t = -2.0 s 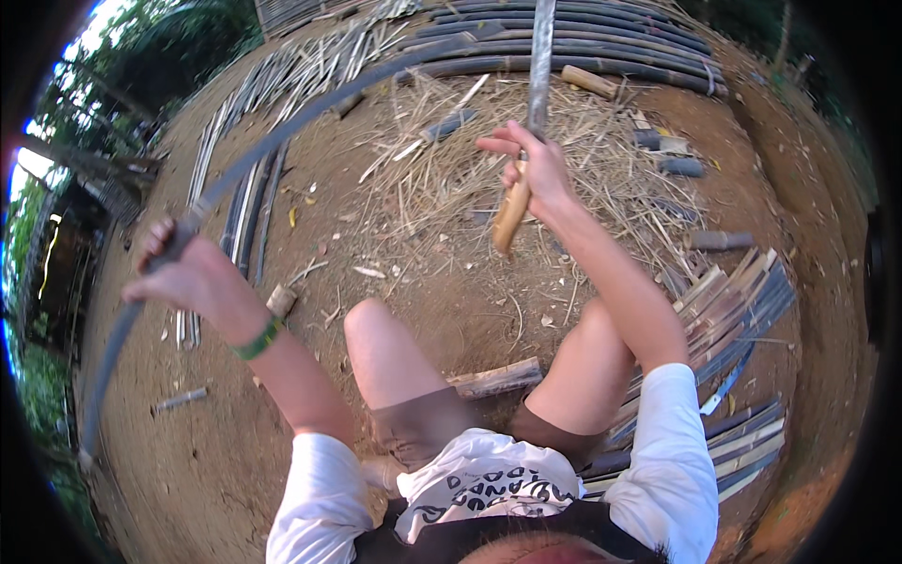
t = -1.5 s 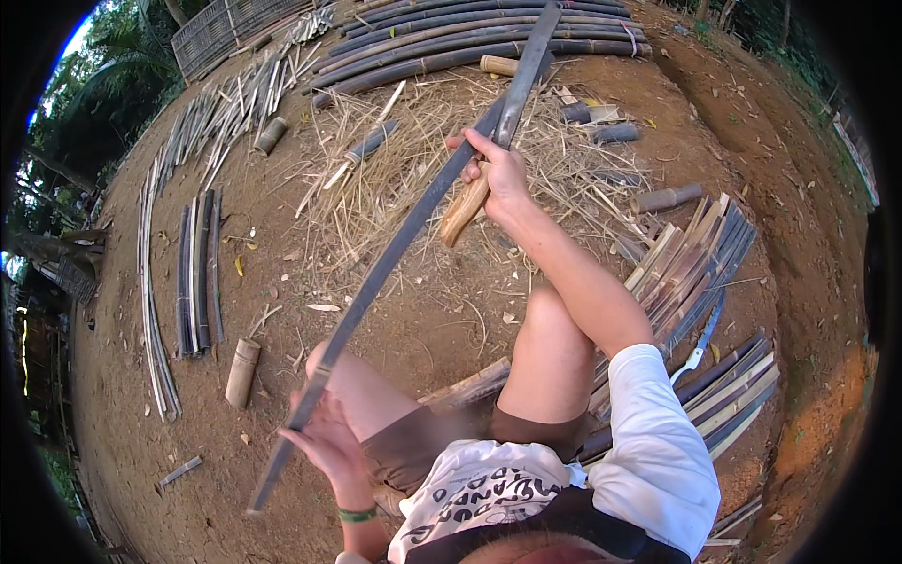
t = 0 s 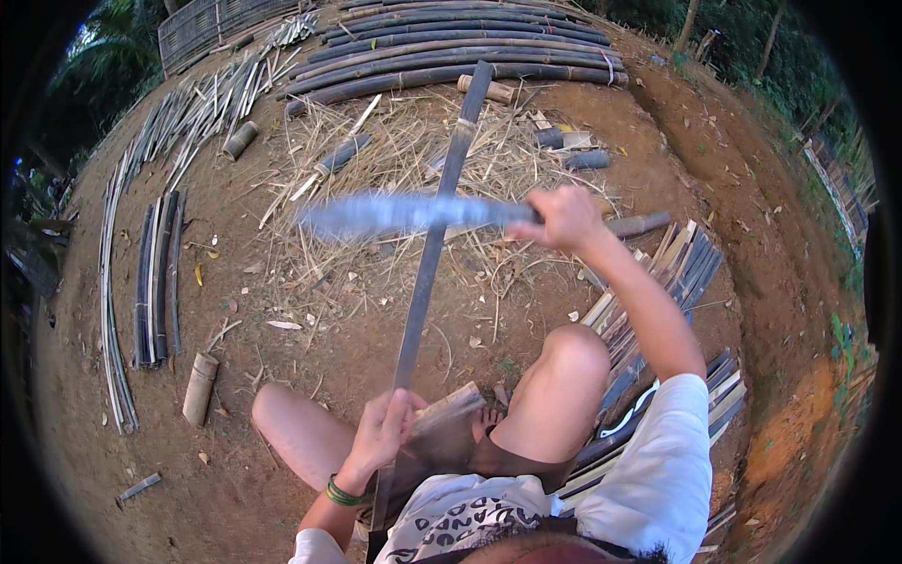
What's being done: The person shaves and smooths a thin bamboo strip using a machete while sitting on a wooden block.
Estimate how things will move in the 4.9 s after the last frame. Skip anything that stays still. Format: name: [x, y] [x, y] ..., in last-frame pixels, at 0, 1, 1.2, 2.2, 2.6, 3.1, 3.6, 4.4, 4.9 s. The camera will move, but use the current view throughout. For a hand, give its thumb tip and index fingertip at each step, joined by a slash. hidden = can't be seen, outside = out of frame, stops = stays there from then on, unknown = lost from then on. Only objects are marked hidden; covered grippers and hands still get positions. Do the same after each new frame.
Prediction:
machete with wooden handle: [451, 211] [453, 203] [463, 171] [457, 209] [511, 116] [516, 130] [495, 176] [503, 158] [508, 148]
left hand: [400, 392]/[421, 410] [397, 400]/[419, 423] [398, 397]/[422, 422] [395, 399]/[418, 428] [402, 405]/[423, 434] [402, 401]/[420, 429] [403, 387]/[420, 417] [402, 385]/[416, 418] [395, 374]/[409, 412]
right hand: [509, 228]/[540, 216] [513, 225]/[545, 212] [515, 218]/[543, 213] [526, 216]/[558, 205] [546, 173]/[576, 169] [563, 155]/[568, 173] [537, 185]/[554, 209] [545, 162]/[555, 187] [540, 175]/[548, 202]

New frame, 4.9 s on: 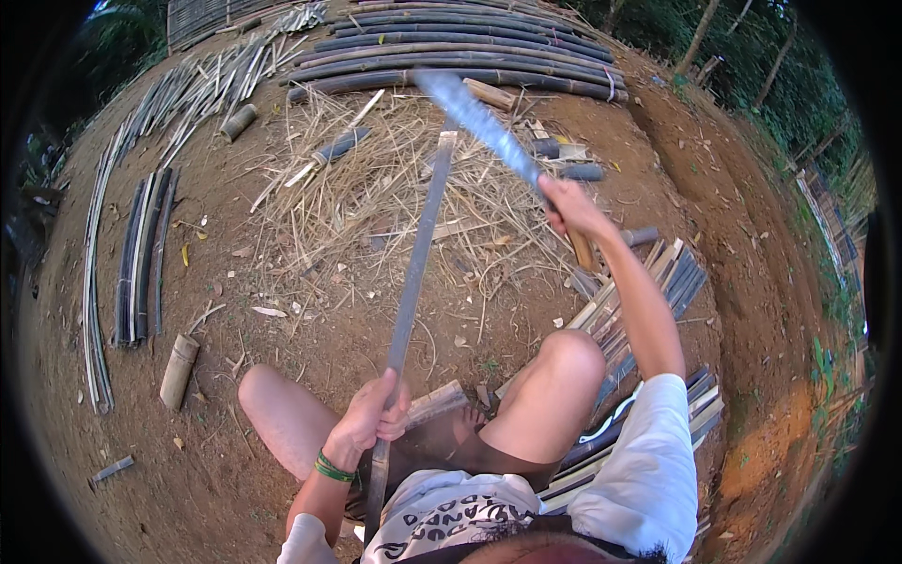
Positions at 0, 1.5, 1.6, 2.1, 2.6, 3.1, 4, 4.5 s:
long thin bamboo strip: [413, 282] [453, 285] [452, 273] [462, 270] [415, 265] [405, 277] [430, 278] [424, 288]
machete with wooden handle: [510, 152] [516, 93] [518, 110] [603, 101] [563, 239] [565, 313] [447, 197] [427, 274]
left hand: [385, 366]/[398, 405] [423, 366]/[429, 396] [416, 357]/[425, 388] [409, 382]/[420, 400] [377, 356]/[403, 378] [380, 340]/[397, 365] [409, 337]/[413, 376] [406, 355]/[413, 392]
right hand: [540, 181]/[544, 207] [552, 154]/[557, 158] [555, 156]/[557, 155] [598, 123]/[603, 135] [564, 269]/[569, 241] [563, 328]/[576, 328] [517, 234]/[520, 232] [506, 248]/[511, 243]

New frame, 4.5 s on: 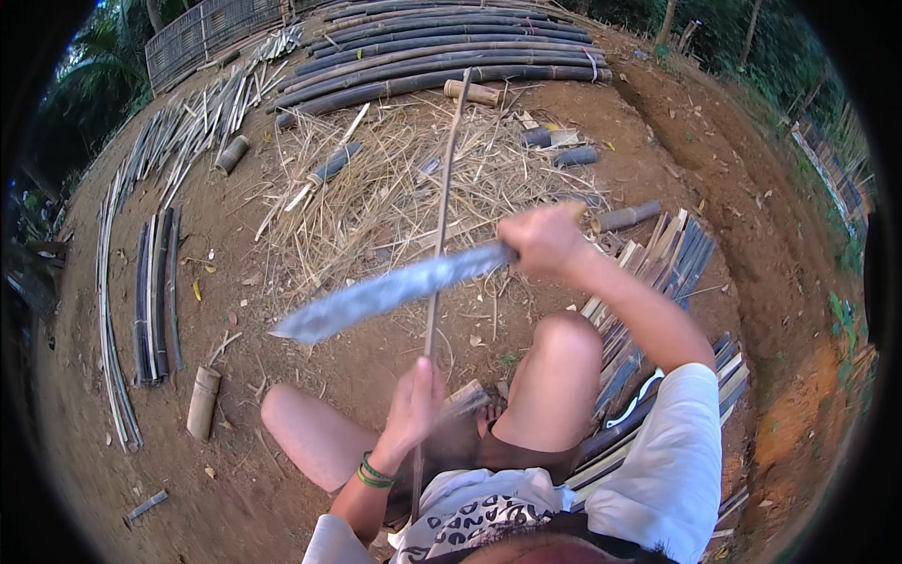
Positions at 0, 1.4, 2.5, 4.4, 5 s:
long thin bamboo strip: [434, 289] [434, 291] [434, 292] [465, 300] [452, 291]
machete with wooden handle: [437, 275] [452, 207] [455, 210] [550, 89] [514, 120]
left hand: [422, 357]/[433, 393] [427, 387]/[437, 415] [429, 395]/[440, 416] [434, 407]/[440, 434] [427, 405]/[436, 435]
right hand: [512, 240]/[517, 235] [538, 212]/[541, 207] [531, 197]/[538, 191] [570, 135]/[580, 134] [549, 154]/[555, 150]

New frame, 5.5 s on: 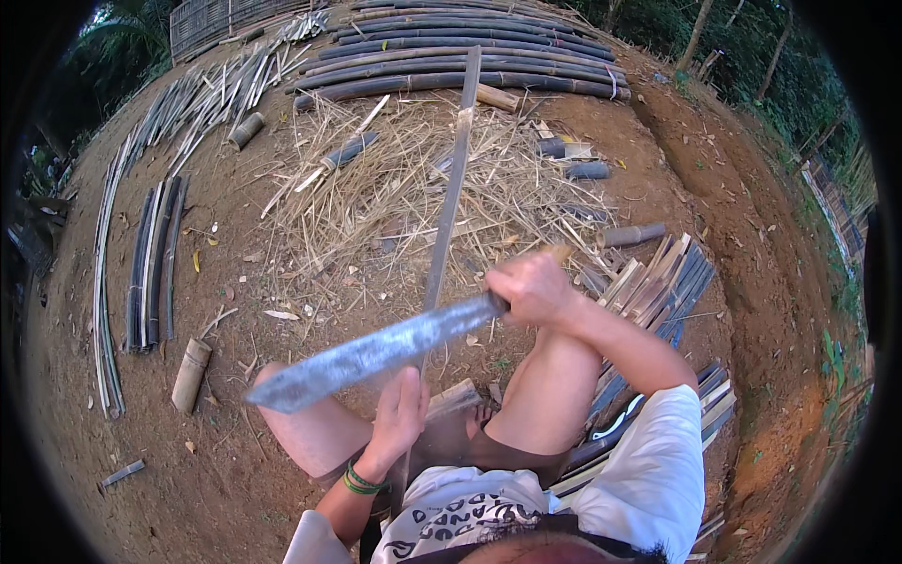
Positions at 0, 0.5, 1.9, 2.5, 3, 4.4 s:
long thin bamboo strip: [437, 268] [438, 274] [422, 268] [435, 270] [421, 259] [416, 280]
machete with wooden handle: [423, 333] [533, 86] [443, 230] [536, 97] [418, 293] [430, 246]
left hand: [408, 371]/[419, 404] [400, 375]/[422, 409] [405, 344]/[415, 380] [408, 373]/[421, 398] [399, 347]/[434, 371] [395, 347]/[430, 375]
right hand: [502, 289]/[507, 284] [574, 147]/[580, 149] [521, 217]/[527, 213] [571, 157]/[580, 161] [505, 264]/[508, 257] [510, 232]/[515, 228]

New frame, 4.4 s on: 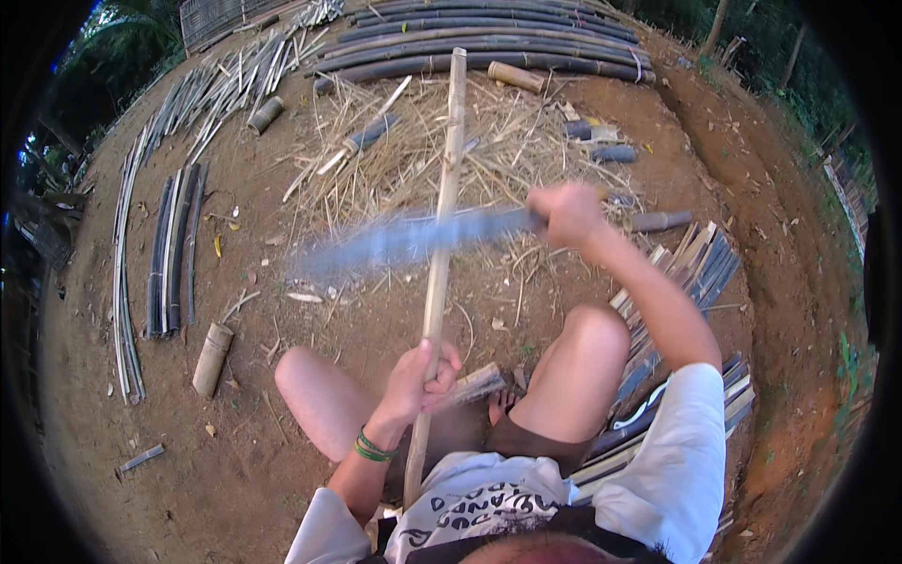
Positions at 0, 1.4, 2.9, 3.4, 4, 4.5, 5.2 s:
long thin bamboo strip: [440, 265] [433, 265] [443, 270] [452, 285] [498, 302] [481, 284] [448, 258]
machete with wooden handle: [454, 230] [444, 303] [455, 291] [537, 118] [583, 119] [572, 124] [480, 180]
left hand: [418, 334]/[453, 362] [417, 342]/[449, 358] [425, 337]/[450, 357] [439, 329]/[469, 338] [413, 446]/[450, 438] [440, 394]/[461, 393] [435, 313]/[463, 324]
right hand: [535, 216]/[541, 212] [523, 281]/[529, 271] [534, 270]/[539, 266] [521, 180]/[530, 189] [540, 145]/[555, 151] [555, 161]/[562, 170] [531, 229]/[540, 230]

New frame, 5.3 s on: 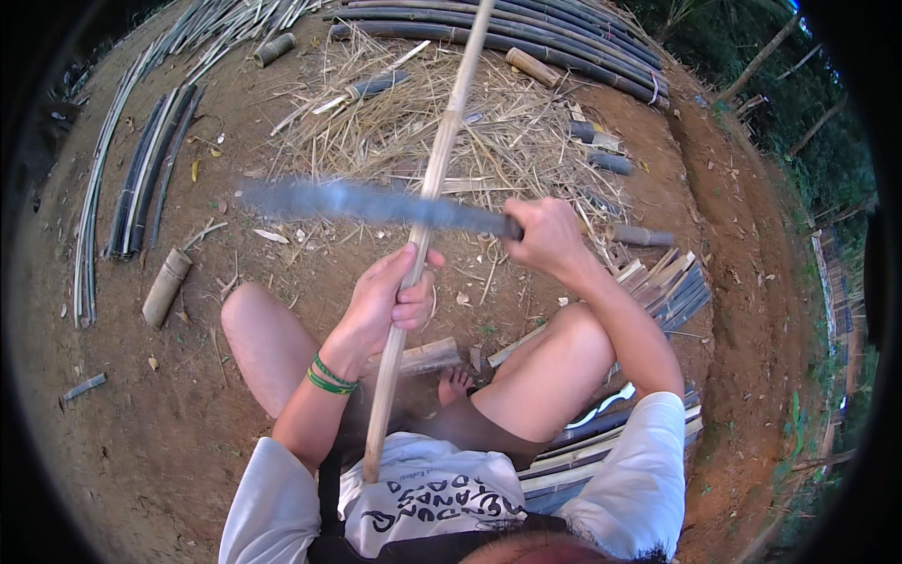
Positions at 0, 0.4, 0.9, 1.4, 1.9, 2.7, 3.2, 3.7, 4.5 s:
long thin bamboo strip: [430, 190] [408, 184] [410, 193] [413, 196] [401, 193] [399, 206] [396, 193] [409, 185] [400, 204]
machete with wooden handle: [423, 211] [400, 238] [435, 144] [484, 101] [444, 151] [424, 183] [430, 161] [525, 69] [680, 131]
left hand: [408, 244]/[435, 264] [381, 248]/[395, 273] [378, 260]/[393, 289] [364, 285]/[372, 314] [366, 278]/[365, 309] [361, 263]/[372, 305] [342, 290]/[356, 338] [326, 326]/[336, 373] [291, 389]/[295, 431]
right hand: [507, 223]/[514, 221] [497, 219]/[500, 214] [514, 178]/[523, 176] [525, 166]/[531, 168] [517, 200]/[523, 197] [500, 221]/[503, 218] [515, 185]/[520, 188] [562, 124]/[564, 127] [662, 143]/[665, 152]

